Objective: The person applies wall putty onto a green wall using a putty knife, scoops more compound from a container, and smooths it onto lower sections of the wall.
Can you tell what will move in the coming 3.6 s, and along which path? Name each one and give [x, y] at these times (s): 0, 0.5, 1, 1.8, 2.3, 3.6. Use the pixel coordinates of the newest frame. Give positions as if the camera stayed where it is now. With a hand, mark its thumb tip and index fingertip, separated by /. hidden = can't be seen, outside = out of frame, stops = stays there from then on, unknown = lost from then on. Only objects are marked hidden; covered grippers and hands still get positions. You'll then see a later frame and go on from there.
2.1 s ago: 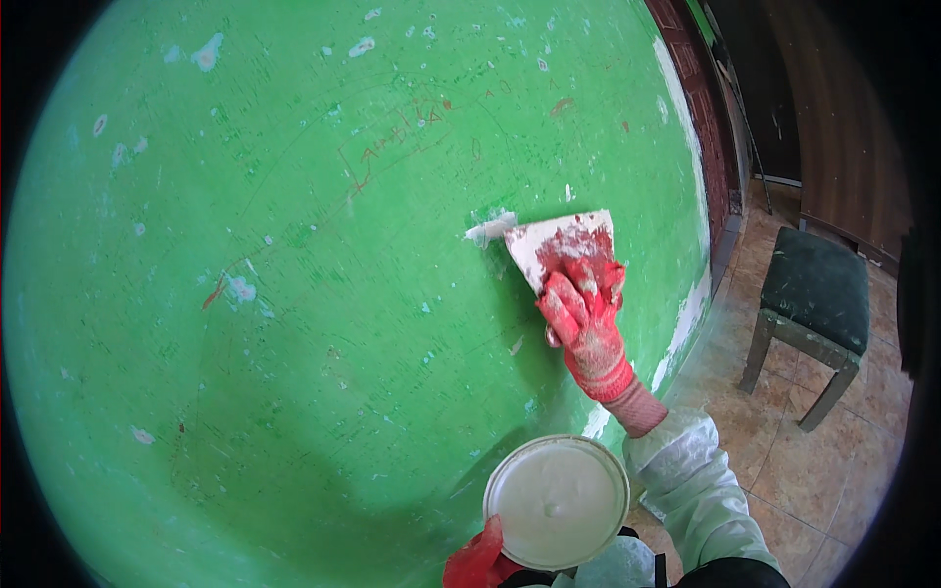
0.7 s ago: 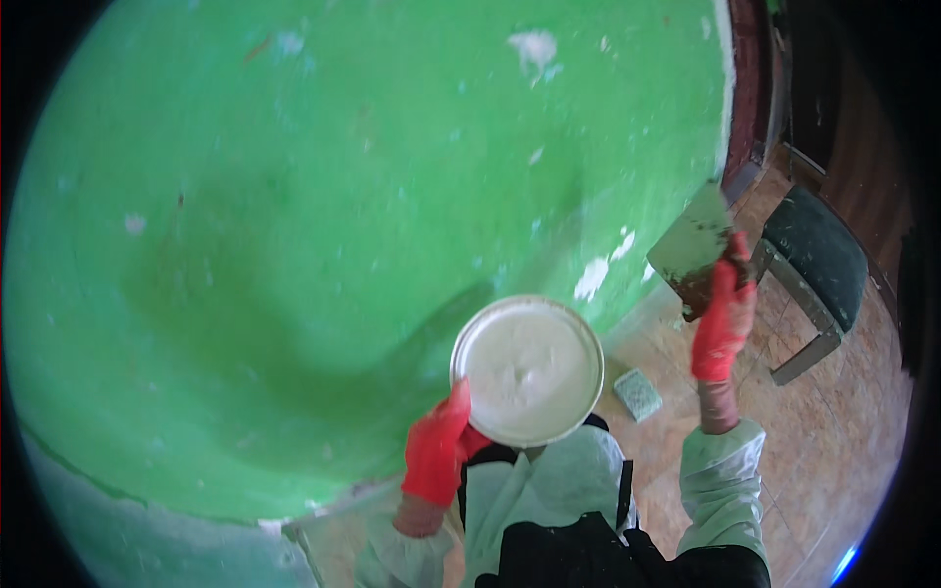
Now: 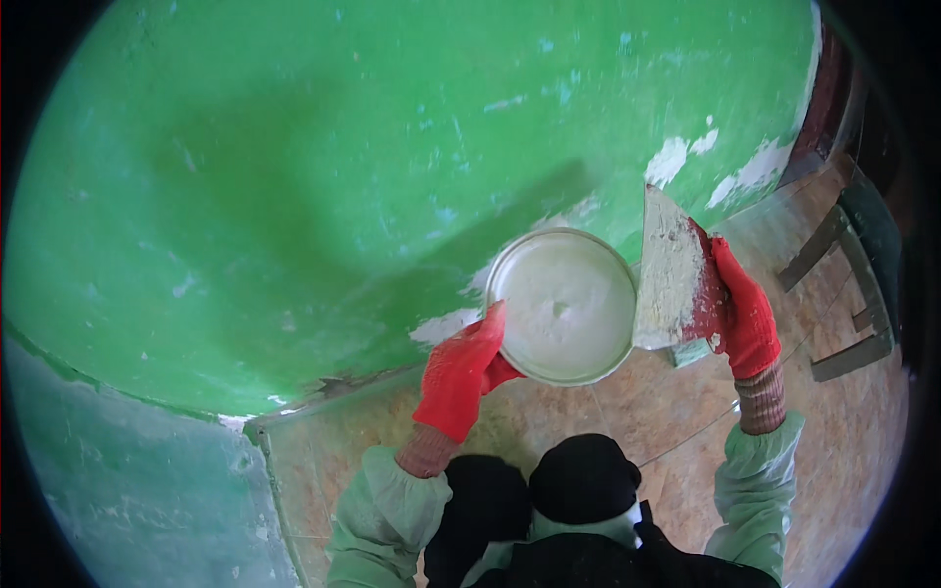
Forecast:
wide putty knife: [676, 273] [616, 338] [585, 362] [532, 404] [542, 406] [504, 425]
round white putty container: [560, 306] [502, 381] [491, 382] [495, 375] [491, 380] [498, 382]
left hand: [489, 316]/[504, 314] [449, 386]/[472, 384] [441, 383]/[463, 386] [460, 376]/[472, 381] [452, 375]/[467, 382] [461, 391]/[474, 398]
right hand: [714, 270]/[701, 248] [663, 324]/[642, 323] [624, 349]/[619, 328] [557, 382]/[559, 391] [566, 385]/[569, 381] [529, 402]/[525, 404]

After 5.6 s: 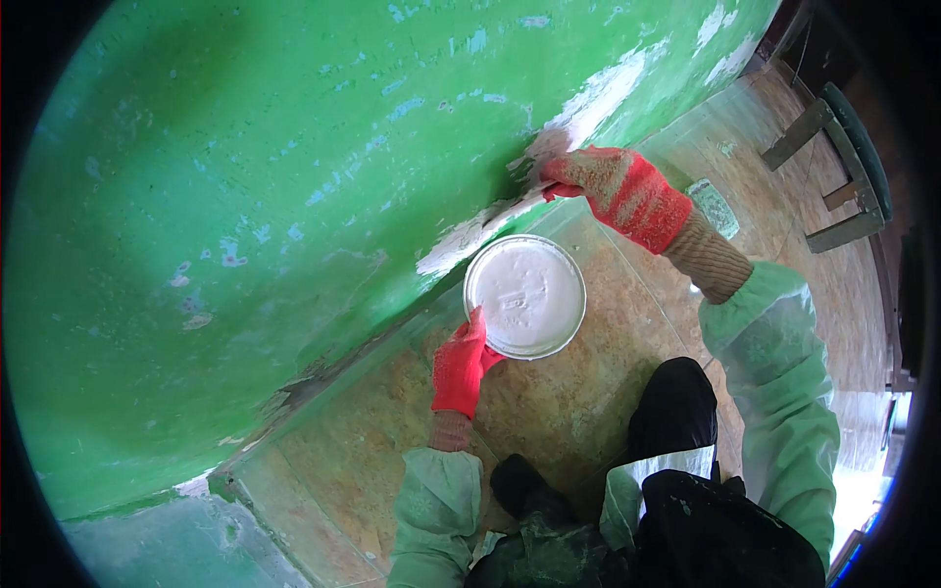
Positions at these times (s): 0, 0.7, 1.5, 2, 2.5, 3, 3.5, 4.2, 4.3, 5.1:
wide putty knife: [526, 204] [537, 197] [533, 210] [535, 205] [536, 202] [534, 197] [597, 271] [570, 338] [571, 338] [561, 258]
round white putty container: [525, 297] [529, 299] [533, 303] [536, 304] [534, 306] [527, 306] [530, 304] [532, 297] [532, 295] [517, 318]
left hand: [480, 317]/[480, 315] [478, 313]/[486, 317] [481, 319]/[490, 320] [481, 320]/[491, 321] [477, 324]/[487, 323] [475, 325]/[485, 324] [478, 321]/[489, 324] [489, 321]/[501, 321] [485, 321]/[498, 321] [466, 339]/[478, 339]
right hand: [570, 192]/[553, 178] [571, 193]/[556, 177] [577, 200]/[559, 188] [573, 184]/[557, 177] [571, 182]/[555, 176] [582, 185]/[559, 175] [612, 234]/[622, 237] [590, 299]/[590, 305] [592, 300]/[588, 309] [594, 213]/[585, 231]

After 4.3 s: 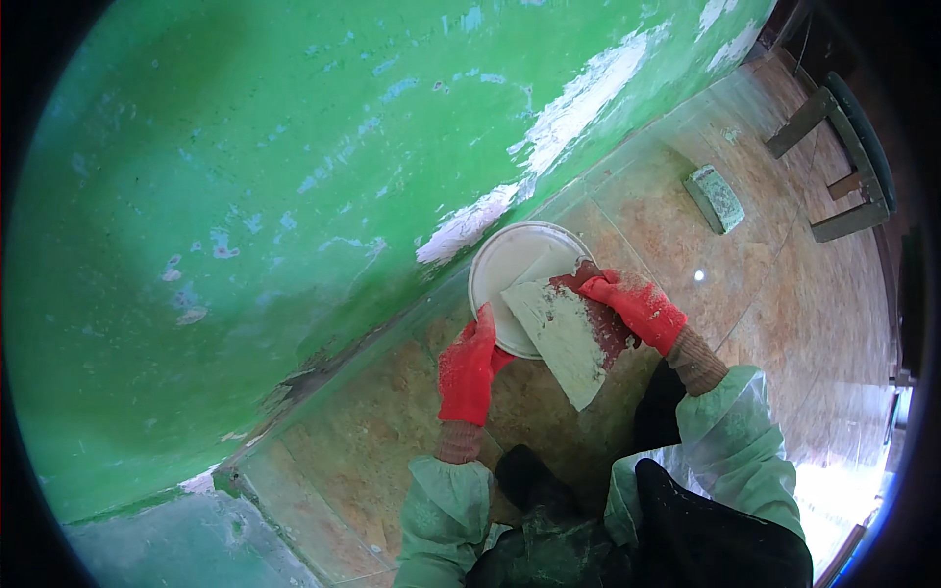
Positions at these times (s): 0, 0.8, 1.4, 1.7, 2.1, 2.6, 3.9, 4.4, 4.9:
wide putty knife: [570, 328] [559, 245] [554, 220] [571, 233] [493, 222] [494, 214] [502, 204] [656, 267] [652, 338]
round white putty container: [529, 284] [516, 308] [523, 304] [527, 304] [530, 307] [532, 302] [532, 297] [541, 295] [566, 302]
left hand: [482, 312]/[495, 311] [462, 331]/[476, 330] [473, 327]/[482, 325] [475, 327]/[486, 325] [479, 329]/[487, 329] [479, 326]/[488, 325] [479, 324]/[487, 323] [490, 320]/[501, 316] [516, 323]/[527, 314]
right hand: [592, 288]/[588, 298] [592, 197]/[583, 217] [595, 168]/[573, 167] [605, 195]/[601, 195] [541, 200]/[528, 195] [550, 177]/[528, 168] [563, 168]/[539, 156] [690, 267]/[683, 242] [701, 316]/[681, 325]

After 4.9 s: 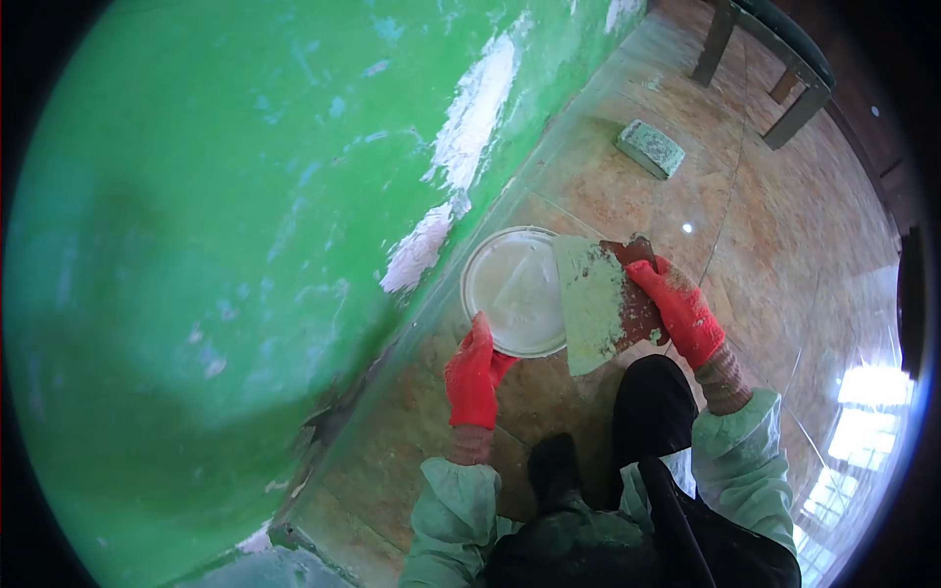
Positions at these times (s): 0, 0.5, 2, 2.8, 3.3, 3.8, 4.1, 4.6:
wide putty knife: [604, 298] [607, 323] [531, 377] [591, 329] [568, 358] [564, 346] [547, 332] [547, 325]
round white putty container: [522, 293] [529, 312] [502, 310] [496, 317] [485, 318] [483, 326] stops
left hand: [479, 323]/[494, 314] [483, 351]/[500, 334] [455, 341]/[471, 338] [452, 349]/[469, 339] [446, 353]/[465, 342] [449, 359]/[468, 349] stops
right hand: [641, 262]/[631, 278] [637, 286]/[634, 290] [554, 341]/[541, 327] [628, 303]/[614, 294] [598, 339]/[590, 325] [591, 320]/[588, 296] [570, 302]/[570, 270] [560, 293]/[554, 260]

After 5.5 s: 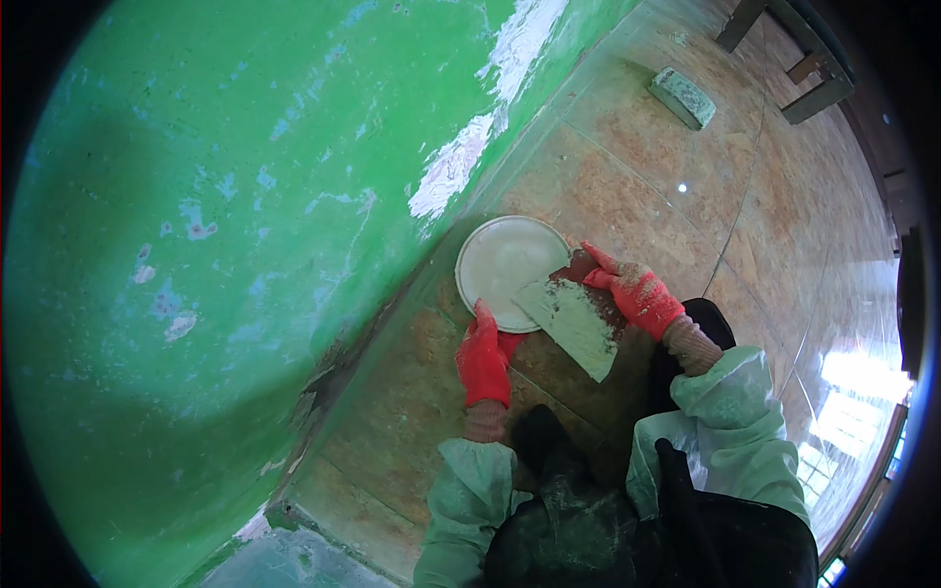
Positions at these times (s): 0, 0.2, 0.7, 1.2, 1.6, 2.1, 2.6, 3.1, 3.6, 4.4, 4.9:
wide putty knife: [576, 315] [582, 306] [556, 325] [545, 299] [548, 311] [518, 274] [489, 228] [425, 203] [470, 202] [437, 205] [465, 210]
round white putty container: [513, 273] [512, 275] [512, 274] [503, 274] [510, 273] [461, 285] [498, 322] [520, 283] stops
left hand: [478, 309]/[495, 300] [479, 310]/[495, 302] [481, 312]/[497, 305] [484, 316]/[494, 311] [471, 314]/[492, 303] [488, 332]/[477, 319] [464, 326]/[476, 319] [480, 346]/[474, 337] [481, 353]/[475, 339] stops
right hand: [597, 278]/[588, 243] [606, 273]/[600, 241] [582, 289]/[575, 259] [572, 264]/[564, 227] [566, 275]/[553, 255] [565, 247]/[560, 253] [525, 218]/[542, 209] [392, 272]/[448, 188] [456, 258]/[493, 190] [423, 279]/[446, 202] [446, 276]/[467, 204]

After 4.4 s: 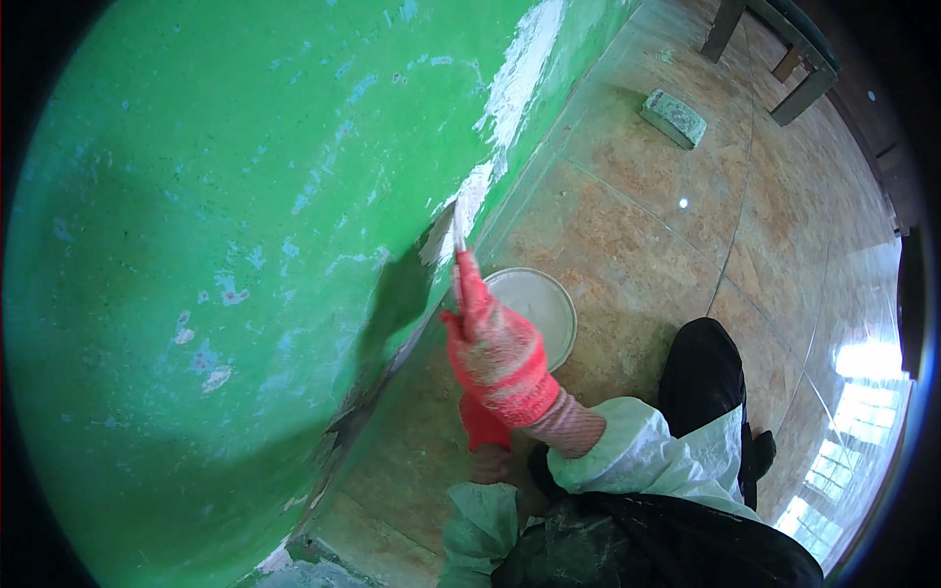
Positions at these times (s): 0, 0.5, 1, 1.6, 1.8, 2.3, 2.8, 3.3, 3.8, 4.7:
wide putty knife: [459, 247] [484, 250] [499, 246] [466, 254] [473, 268] [486, 263] [487, 266] [478, 259] [464, 257] [445, 269]
right hand: [448, 315]/[467, 245] [470, 312]/[486, 246] [487, 286]/[517, 226] [464, 301]/[484, 243] [472, 315]/[488, 258] [481, 312]/[495, 252] [481, 310]/[500, 256] [475, 313]/[493, 255] [453, 308]/[469, 249] [440, 321]/[454, 262]

